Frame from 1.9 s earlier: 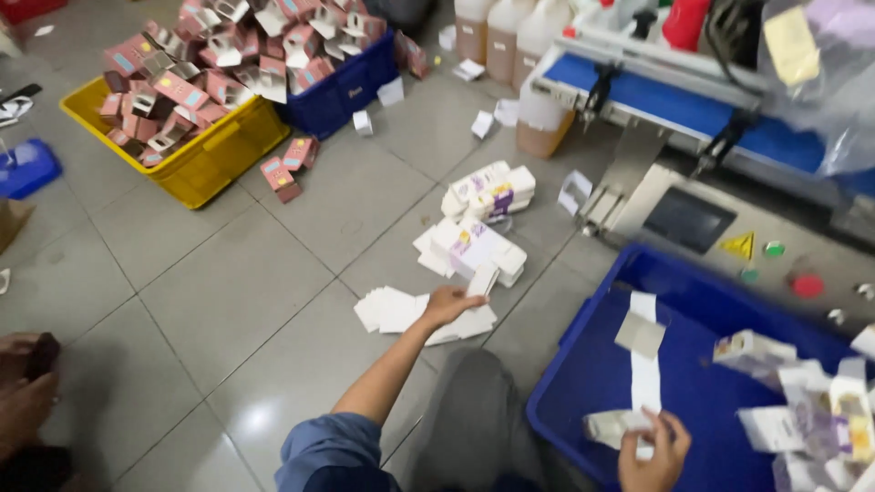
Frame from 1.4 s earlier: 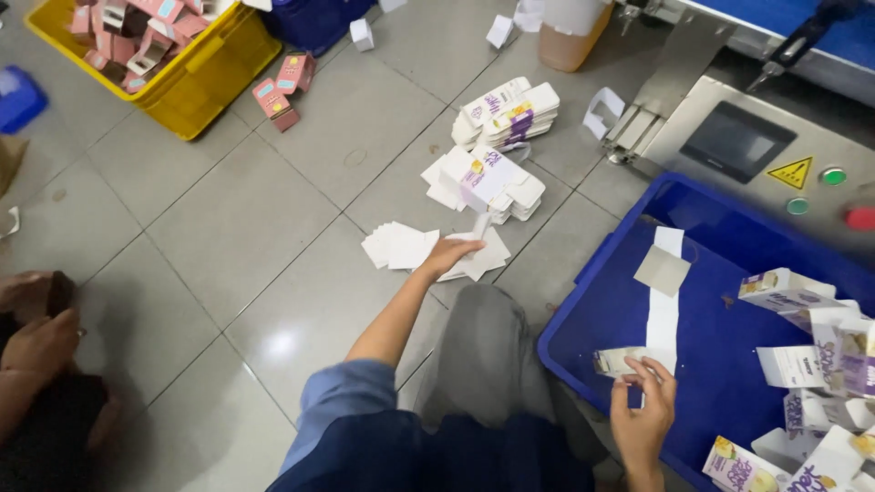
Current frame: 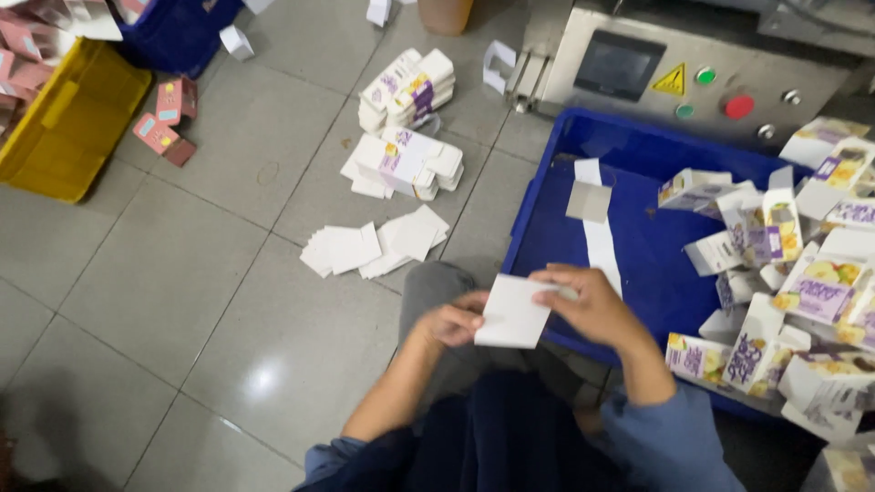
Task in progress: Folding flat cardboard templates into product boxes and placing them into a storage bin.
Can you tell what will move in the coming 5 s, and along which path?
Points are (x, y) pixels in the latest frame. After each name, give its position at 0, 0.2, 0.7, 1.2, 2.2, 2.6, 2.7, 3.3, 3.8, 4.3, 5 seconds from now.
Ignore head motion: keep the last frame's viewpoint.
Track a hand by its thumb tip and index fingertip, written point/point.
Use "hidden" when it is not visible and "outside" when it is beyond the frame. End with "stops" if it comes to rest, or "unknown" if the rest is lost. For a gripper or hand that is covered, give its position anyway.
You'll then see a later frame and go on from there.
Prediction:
white cardboard insert: (514, 312) (508, 300) (501, 308) (504, 309) (509, 313) (509, 319) (508, 317) (507, 311) (488, 294) (554, 318) (764, 350)
white and purple fruit-print box: (566, 291) (566, 291) (566, 291) (566, 291) (566, 291) (566, 291) (566, 291) (566, 291) (566, 291) (566, 291) (576, 314)
left hand: (473, 316)/(515, 296) (488, 291)/(496, 267) (482, 291)/(488, 289) (486, 306)/(487, 300) (491, 296)/(491, 297) (480, 310)/(497, 311) (475, 309)/(496, 312) (491, 308)/(486, 295) (470, 290)/(473, 289) (537, 312)/(533, 308) (573, 343)/(559, 289)
right hand: (536, 296)/(530, 276) (520, 288)/(513, 274) (515, 290)/(515, 293) (537, 318)/(513, 293) (520, 298)/(523, 299) (539, 319)/(518, 311) (545, 322)/(518, 311) (527, 306)/(536, 289) (616, 268)/(622, 254) (574, 317)/(578, 284) (746, 380)/(805, 364)

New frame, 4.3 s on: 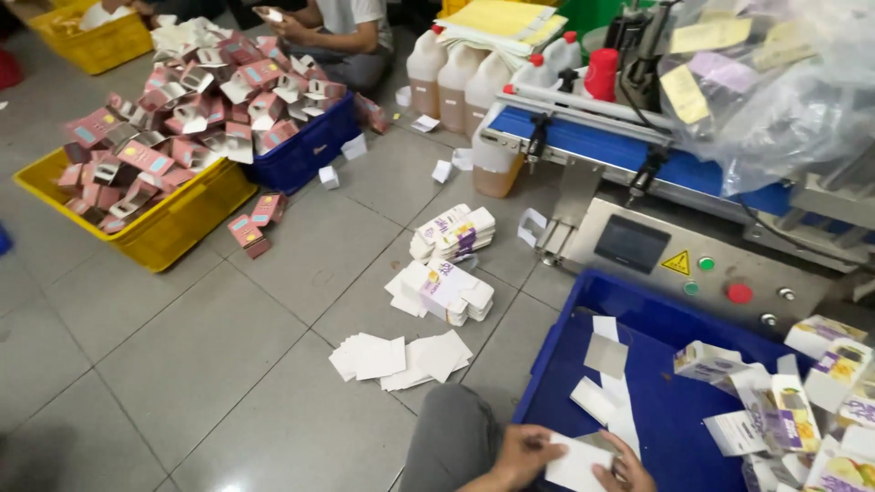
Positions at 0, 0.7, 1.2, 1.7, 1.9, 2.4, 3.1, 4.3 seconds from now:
white cardboard insert: (578, 463) outside outside (740, 474) (730, 462) (621, 481) outside (554, 473)
white and purple fruit-print box: (602, 443) (602, 464) (617, 443) (571, 464) (559, 468) (538, 469) (600, 479) (559, 460)
left hand: (562, 450)/(558, 445) outside/(585, 433) (596, 437)/(612, 389) (555, 458)/(619, 437) (537, 464)/(589, 454) (514, 469)/(556, 454) outside/(615, 439) outside/(555, 422)
right hand: (599, 467)/(604, 433) outside outside outside/(794, 479) outside/(789, 473) outside/(649, 482) outside/(635, 484) (575, 466)/(564, 468)

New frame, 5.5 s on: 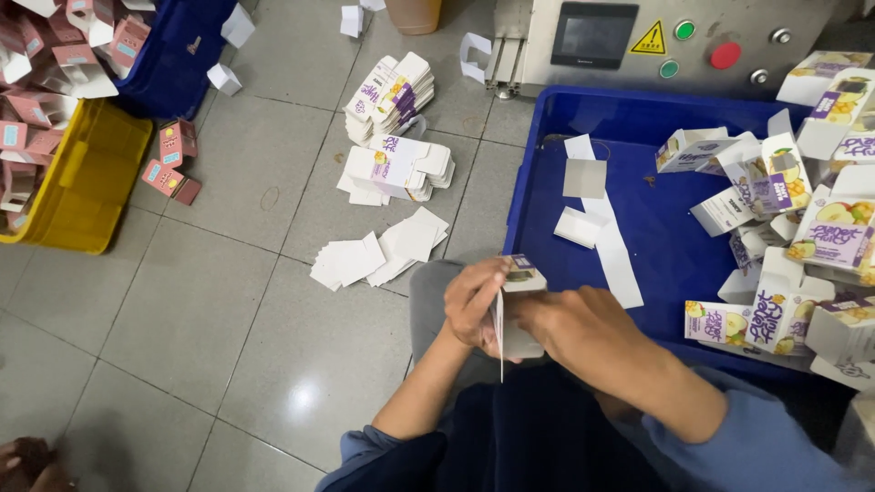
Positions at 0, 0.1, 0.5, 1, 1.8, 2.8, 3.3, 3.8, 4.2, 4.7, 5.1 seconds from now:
white cardboard insert: (578, 227) (578, 227) (578, 227) (578, 227) (578, 227) (585, 209) (553, 194) (528, 215) (502, 219) (469, 224) (439, 229)
white and purple fruit-print box: (520, 307) (521, 308) (539, 276) (543, 261) stops
white and purple fruit-print box: (834, 230) (834, 230) (834, 230) (834, 230) (518, 237) (460, 257) (422, 214) (403, 244) (448, 258) (435, 245) (426, 223)
left hand: (510, 350)/(509, 273) (512, 345)/(508, 272) (536, 330)/(499, 258) (459, 281)/(444, 250) (536, 283)/(512, 235) (481, 289)/(458, 267) (466, 247)/(435, 223) (445, 250)/(409, 219) (463, 265)/(451, 232) (458, 250)/(442, 219) (465, 216)/(427, 203)
right hand: (528, 325)/(524, 335) (526, 334)/(519, 337) (564, 308)/(552, 297) (604, 257)/(583, 244) (572, 250)/(558, 193) (608, 212)/(606, 207) (572, 195)/(567, 179) (543, 234)/(551, 207) (487, 272)/(459, 248) (483, 245)/(461, 233) (456, 215)/(457, 217)

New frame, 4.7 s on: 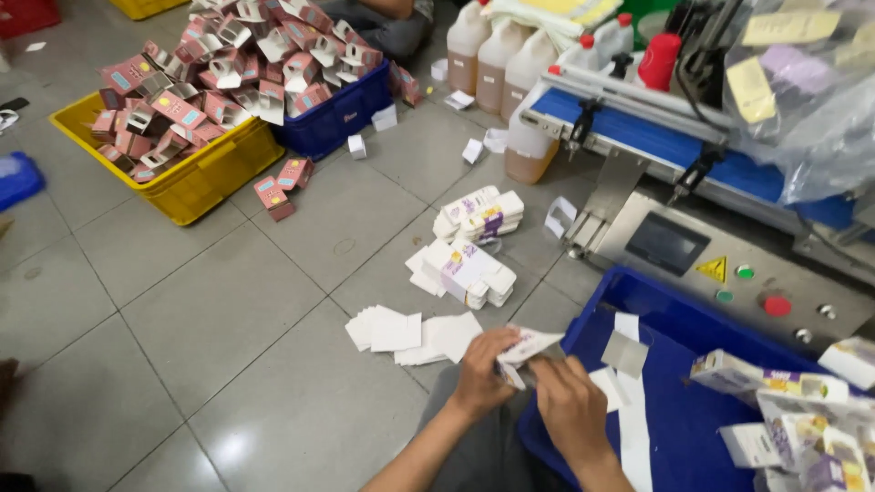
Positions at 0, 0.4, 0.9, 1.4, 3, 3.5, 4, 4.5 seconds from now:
white cardboard insert: (550, 351) (525, 344) hidden hidden hidden hidden hidden hidden
white and purple fruit-print box: (585, 416) (585, 416) (585, 416) (605, 428) hidden hidden hidden hidden
white and purple fruit-print box: (521, 357) (531, 337) (524, 349) (517, 415) hidden hidden hidden hidden
white and purple fruit-print box: (841, 462) (841, 462) (841, 462) (841, 462) (841, 462) (841, 462) (841, 462) outside
left hand: (520, 370)/(519, 336) (549, 343)/(522, 318) (546, 364)/(514, 335) (508, 449)/(480, 396) (590, 420)/(578, 381) (565, 416)/(559, 380) (516, 413)/(512, 385) (527, 402)/(522, 384)
right hand: (549, 375)/(534, 355) (543, 339)/(542, 341) (526, 377)/(527, 391) (637, 448)/(634, 429) unknown

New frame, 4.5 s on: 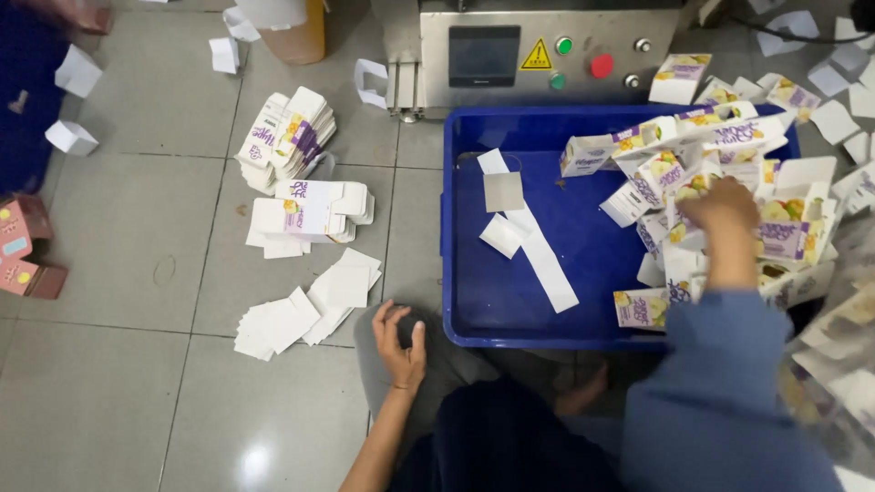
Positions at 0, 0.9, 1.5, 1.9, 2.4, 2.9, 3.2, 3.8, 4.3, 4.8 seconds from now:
white cardboard insert: (503, 235) (493, 239) (516, 229) (448, 312) (446, 323) (445, 325) hidden hidden hidden hidden
white and purple fruit-print box: (690, 202) (416, 325) (440, 317) (445, 320) (447, 319) (445, 320) (449, 319) (447, 322) (512, 258) (476, 255)
left hand: (425, 321)/(413, 309) (440, 339)/(415, 321) (455, 326)/(426, 303) (460, 333)/(437, 306) (458, 334)/(438, 307) (461, 334)/(438, 308) (462, 334)/(437, 308) (461, 335)/(438, 310) (450, 325)/(409, 294) (401, 320)/(396, 311)
right hand: (681, 202)/(722, 177) (497, 246)/(501, 234) (508, 255)/(517, 221) (468, 318)/(453, 317) (463, 320)/(450, 313) (459, 315)/(449, 320) (448, 326)/(444, 331) (446, 328)/(450, 332) (507, 274)/(511, 255) (533, 198)/(535, 182)

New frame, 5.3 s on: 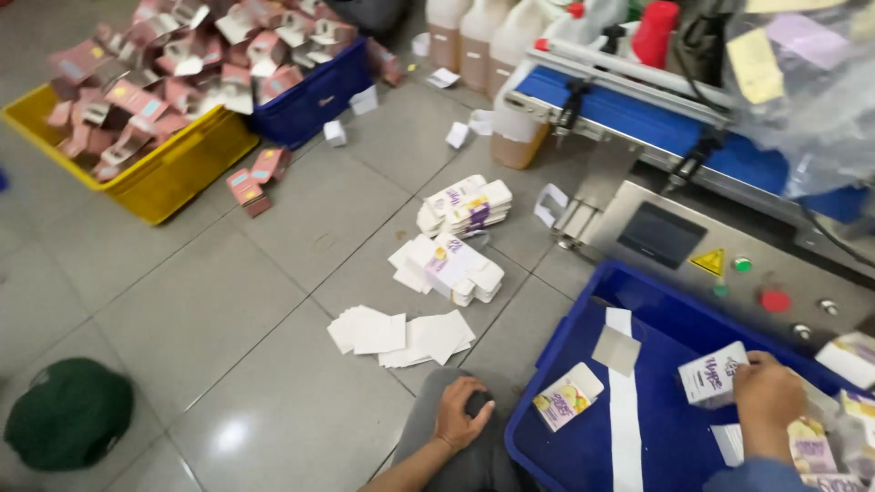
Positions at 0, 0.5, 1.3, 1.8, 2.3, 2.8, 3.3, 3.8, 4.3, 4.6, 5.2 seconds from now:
white and purple fruit-print box: (714, 374) (468, 390) (474, 412) (467, 390) (527, 392) (586, 395) (607, 430) (622, 431) stops
white cardboard insert: (440, 338) (440, 338) (445, 322) (453, 321) (490, 302) (694, 486) outside (616, 489) (573, 485) (573, 481) (563, 461)
left hand: (491, 405)/(485, 392) (492, 410)/(457, 365) (491, 415)/(484, 397) (458, 433)/(448, 408) unknown
right hand: (746, 365)/(750, 356) (474, 418)/(454, 386) (452, 337)/(462, 313) (459, 319)/(469, 313) (512, 311)/(513, 299) outside outside outside/(637, 464) outside/(583, 439) outside/(579, 428) (573, 475)/(578, 444)

